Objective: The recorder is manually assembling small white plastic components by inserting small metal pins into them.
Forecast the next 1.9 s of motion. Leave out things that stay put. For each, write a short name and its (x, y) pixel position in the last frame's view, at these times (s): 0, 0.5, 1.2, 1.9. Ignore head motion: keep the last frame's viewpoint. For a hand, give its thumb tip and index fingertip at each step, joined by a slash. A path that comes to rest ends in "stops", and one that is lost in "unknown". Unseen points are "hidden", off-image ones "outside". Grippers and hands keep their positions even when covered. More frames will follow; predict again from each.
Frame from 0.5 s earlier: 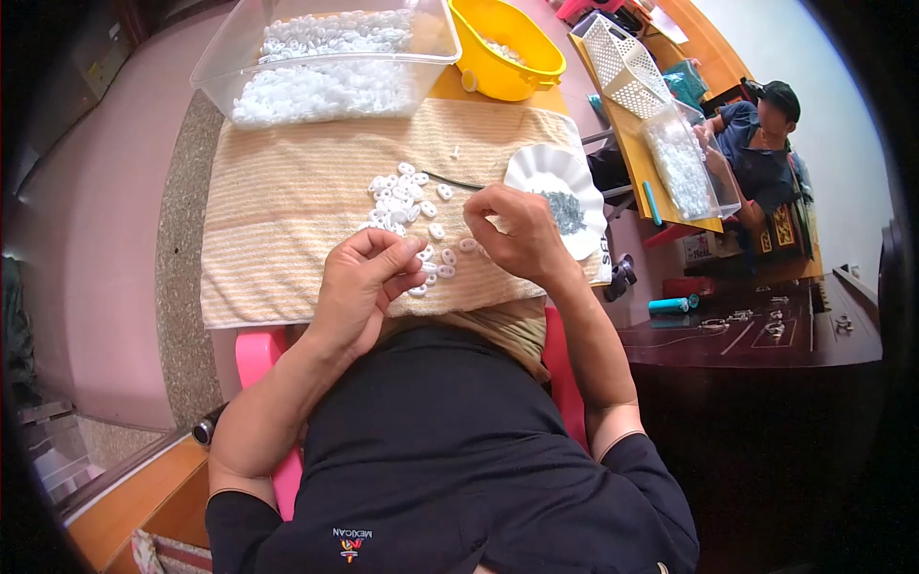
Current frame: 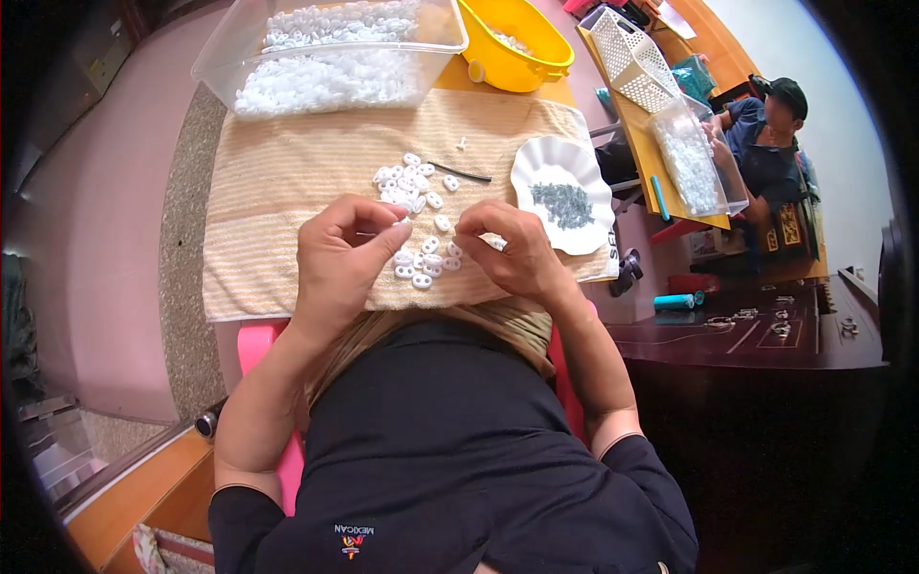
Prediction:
right hand: (467, 241)/(468, 230) (444, 281)/(443, 277) (433, 267)/(431, 263) (437, 267)/(434, 261)

